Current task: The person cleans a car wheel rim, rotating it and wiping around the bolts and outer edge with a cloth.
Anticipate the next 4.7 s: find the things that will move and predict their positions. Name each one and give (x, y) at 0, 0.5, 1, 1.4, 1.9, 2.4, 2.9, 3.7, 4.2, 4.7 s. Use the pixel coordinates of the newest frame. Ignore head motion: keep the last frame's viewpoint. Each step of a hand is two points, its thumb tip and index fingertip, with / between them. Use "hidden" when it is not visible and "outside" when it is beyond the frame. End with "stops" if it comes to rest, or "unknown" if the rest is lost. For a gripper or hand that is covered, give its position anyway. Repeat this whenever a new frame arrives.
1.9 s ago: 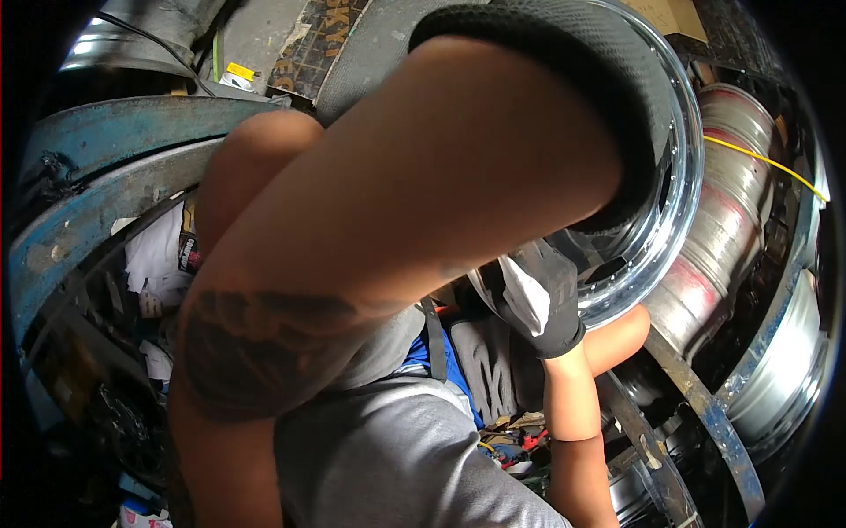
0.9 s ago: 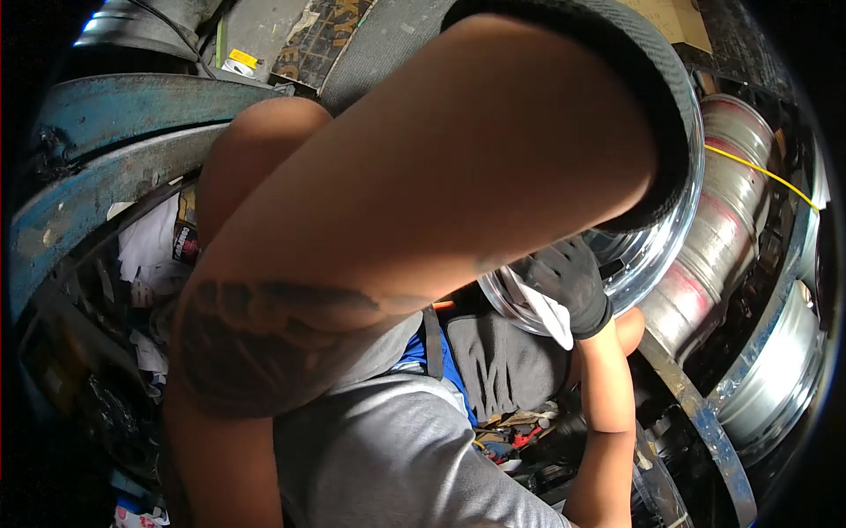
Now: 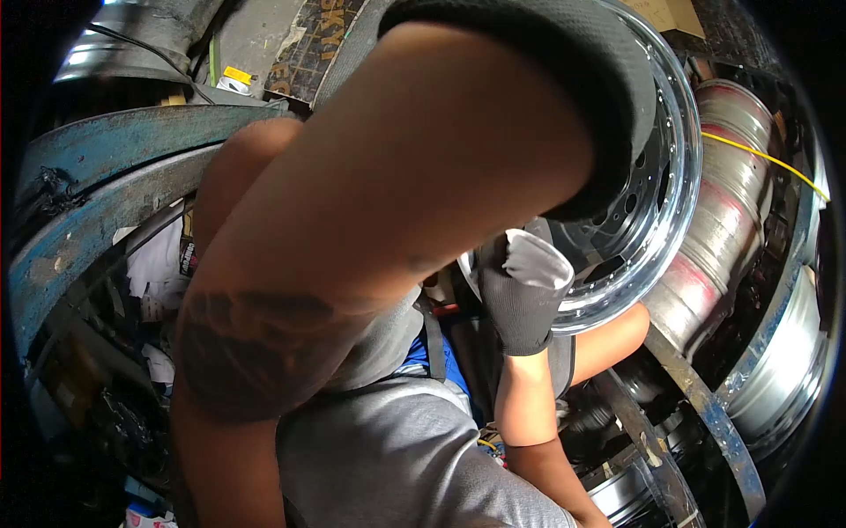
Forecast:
white cloth: (535, 261) (531, 302) (538, 292) (537, 296) (535, 300) (544, 292) (538, 284) (526, 282) (550, 279) (544, 280)
left hand: (561, 153)/(602, 131) (548, 158)/(594, 135) (557, 161)/(603, 143) (561, 152)/(608, 138) (564, 154)/(611, 143) (561, 147)/(611, 138) (576, 153)/(625, 149) (605, 146)/(654, 147) (602, 140)/(654, 130) (599, 151)/(675, 86)
right hand: (485, 247)/(495, 237) (502, 280)/(497, 252) (503, 279)/(502, 250) (503, 283)/(501, 252) (506, 268)/(500, 250) (516, 284)/(507, 254) (502, 278)/(503, 246) (494, 263)/(500, 248) (517, 257)/(524, 248) (496, 256)/(503, 246)

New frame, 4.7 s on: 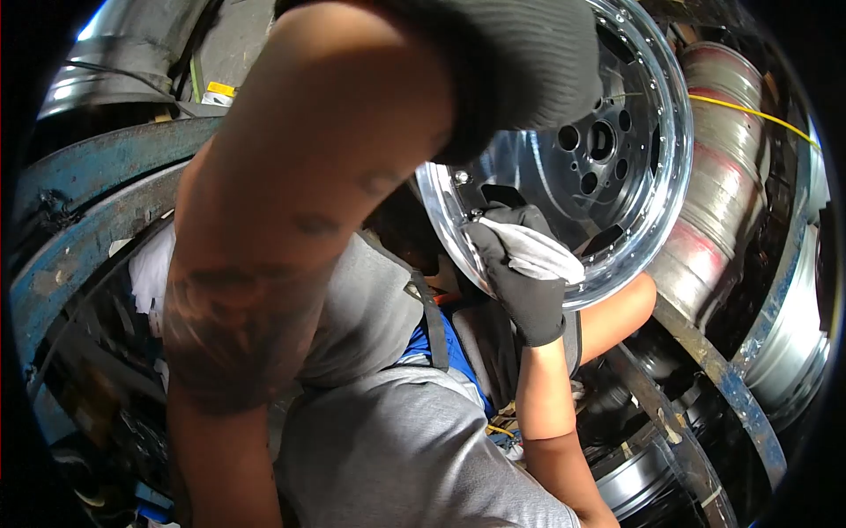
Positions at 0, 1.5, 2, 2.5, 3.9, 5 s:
white cloth: (533, 252) (648, 228) (669, 240) (666, 244) (616, 335) (584, 347)
chrome and black wheel rim: (579, 145) (598, 149) (614, 165) (597, 150) (573, 160) (573, 160)
left hand: (537, 89)/(609, 9) (587, 317)/(576, 296) (569, 407)/(573, 401) (586, 405)/(597, 396) (623, 323)/(615, 301) (529, 367)/(546, 338)
right hand: (481, 232)/(487, 221) (667, 221)/(653, 217) (693, 230)/(679, 220) (688, 237)/(675, 224) (646, 314)/(633, 296) (577, 328)/(591, 320)

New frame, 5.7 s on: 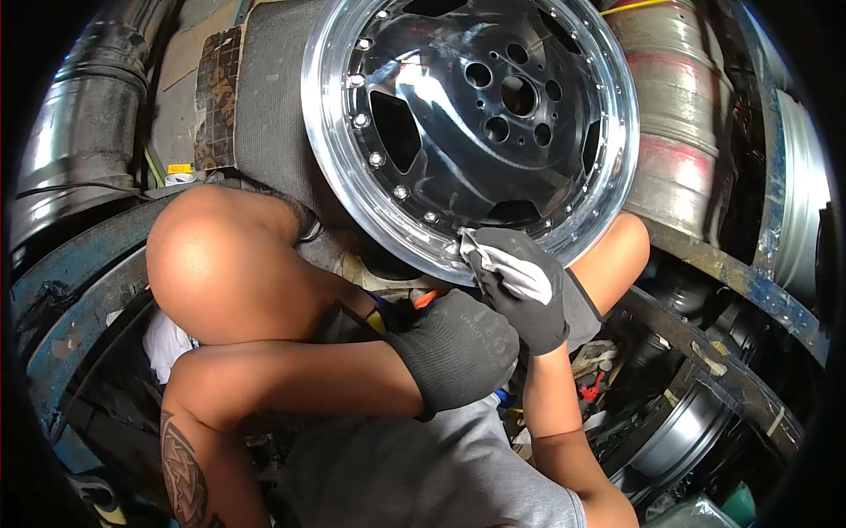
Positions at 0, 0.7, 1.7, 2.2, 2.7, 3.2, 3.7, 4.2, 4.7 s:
white cloth: (510, 269) (516, 248) (517, 249) (518, 260) (514, 260) (475, 251) (478, 249) (471, 253) (470, 253)
left hand: (492, 364)/(479, 349) (555, 351)/(575, 318) (542, 369)/(534, 358) (539, 374)/(532, 366) (561, 368)/(575, 353) (564, 324)/(564, 312) (551, 328)/(569, 310) (558, 337)/(565, 321) (561, 326)/(566, 314)
right hand: (478, 259)/(481, 237) (482, 260)/(473, 232) (491, 259)/(470, 241) (487, 261)/(472, 242) (484, 255)/(476, 234) (477, 248)/(471, 231) (479, 254)/(474, 240) (477, 267)/(469, 249) (473, 275)/(465, 253)

